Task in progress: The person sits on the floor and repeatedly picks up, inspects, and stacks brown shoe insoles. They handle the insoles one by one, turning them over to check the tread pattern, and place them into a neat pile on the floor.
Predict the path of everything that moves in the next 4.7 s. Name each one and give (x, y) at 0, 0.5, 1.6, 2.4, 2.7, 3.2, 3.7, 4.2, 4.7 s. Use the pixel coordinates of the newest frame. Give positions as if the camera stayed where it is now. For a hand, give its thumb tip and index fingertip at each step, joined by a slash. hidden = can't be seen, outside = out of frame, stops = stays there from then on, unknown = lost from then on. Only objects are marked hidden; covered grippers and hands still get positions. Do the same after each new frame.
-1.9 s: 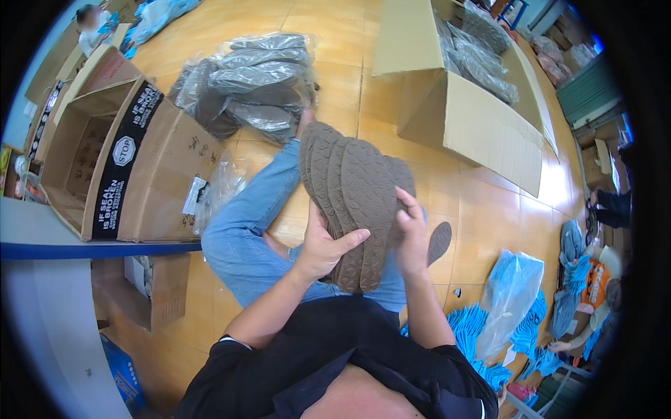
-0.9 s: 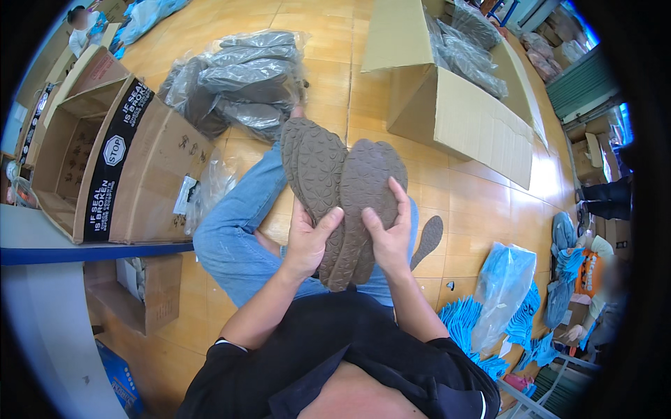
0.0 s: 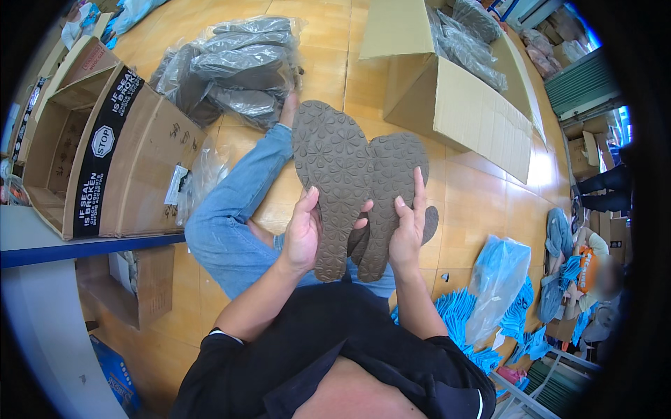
stack of brown insoles: (359, 183) (357, 193) (359, 211) (343, 206) (363, 205) (373, 204) (495, 241) (474, 239) (401, 191)
single brown insole: hidden hidden hidden hidden (290, 197) (295, 197) (388, 216) hidden hidden
left hand: (311, 187)/(345, 174) (338, 198)/(328, 169) (314, 209)/(317, 187) (332, 219)/(315, 189) (290, 197)/(313, 190) (302, 207)/(315, 191) (412, 243)/(425, 223) (426, 235)/(429, 232) (366, 190)/(365, 171)
right hand: (400, 202)/(414, 170) (380, 205)/(405, 176) (383, 217)/(405, 189) (364, 218)/(385, 187) (379, 210)/(396, 184) (388, 210)/(408, 183) (505, 250)/(523, 237) (484, 247)/(512, 234) (431, 211)/(455, 184)

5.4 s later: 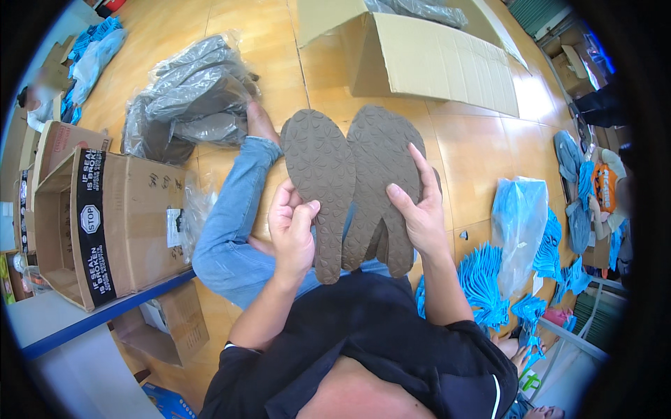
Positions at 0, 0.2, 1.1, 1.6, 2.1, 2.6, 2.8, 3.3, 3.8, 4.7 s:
stack of brown insoles: (356, 186) (353, 189) (273, 171) (355, 153) (409, 155) (341, 127) (336, 114) stops
stack of brown insoles: (300, 142) (300, 142) (300, 142) (300, 142) (300, 142) (303, 157) (304, 157) (306, 157) (314, 162) (296, 205)
left hand: (314, 203)/(309, 171) (319, 203)/(314, 166) (256, 195)/(290, 151) (343, 195)/(342, 163) (305, 185)/(304, 173) (316, 162)/(306, 170) (314, 160)/(308, 168) (288, 154)/(301, 157) (285, 175)/(309, 157) (262, 214)/(295, 189)
right hand: (387, 187)/(411, 146) (385, 190)/(398, 151) (402, 185)/(362, 169) (381, 147)/(357, 133) (420, 160)/(376, 154) (353, 130)/(363, 125) (345, 108)/(350, 115) (300, 158)/(323, 146) (316, 181)/(324, 145) (375, 191)/(364, 168)

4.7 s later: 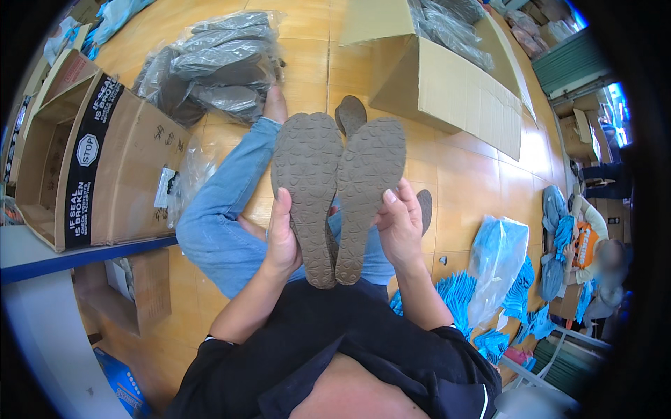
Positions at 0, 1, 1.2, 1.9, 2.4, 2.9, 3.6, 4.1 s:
stack of brown insoles: (308, 189) (309, 184) (309, 184) (302, 184) (319, 190) (320, 190) (325, 192) (315, 192)
single brown insole: (366, 189) (472, 156) (467, 162) (476, 153) (392, 184) (388, 181) (397, 183) (414, 188)
left hand: (277, 187)/(311, 173) (289, 191)/(306, 174) (292, 192)/(309, 175) (288, 192)/(296, 176) (309, 206)/(309, 179) (312, 206)/(313, 182) (321, 210)/(311, 179) (313, 205)/(308, 178)
right hand: (389, 191)/(381, 170) (470, 177)/(475, 163) (468, 178)/(468, 163) (459, 177)/(463, 165) (401, 191)/(402, 186) (400, 193)/(401, 187) (388, 192)/(383, 175) (422, 194)/(408, 168)

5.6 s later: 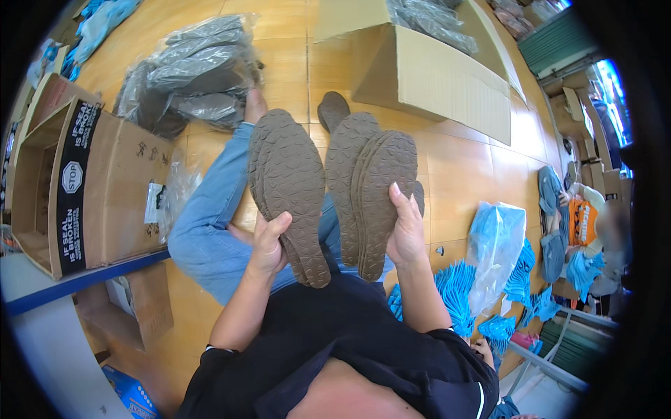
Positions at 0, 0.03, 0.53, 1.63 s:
stack of brown insoles: (288, 192) (288, 191) (302, 184) (286, 190)
single brown insole: (344, 173) (345, 173) (410, 202) (410, 202)
left hand: (286, 211)/(294, 187) (285, 211)/(293, 187) (283, 201)/(306, 179) (279, 218)/(286, 181)
right hand: (396, 186)/(384, 172) (399, 187)/(387, 173) (448, 207)/(438, 200) (379, 175)/(379, 149)

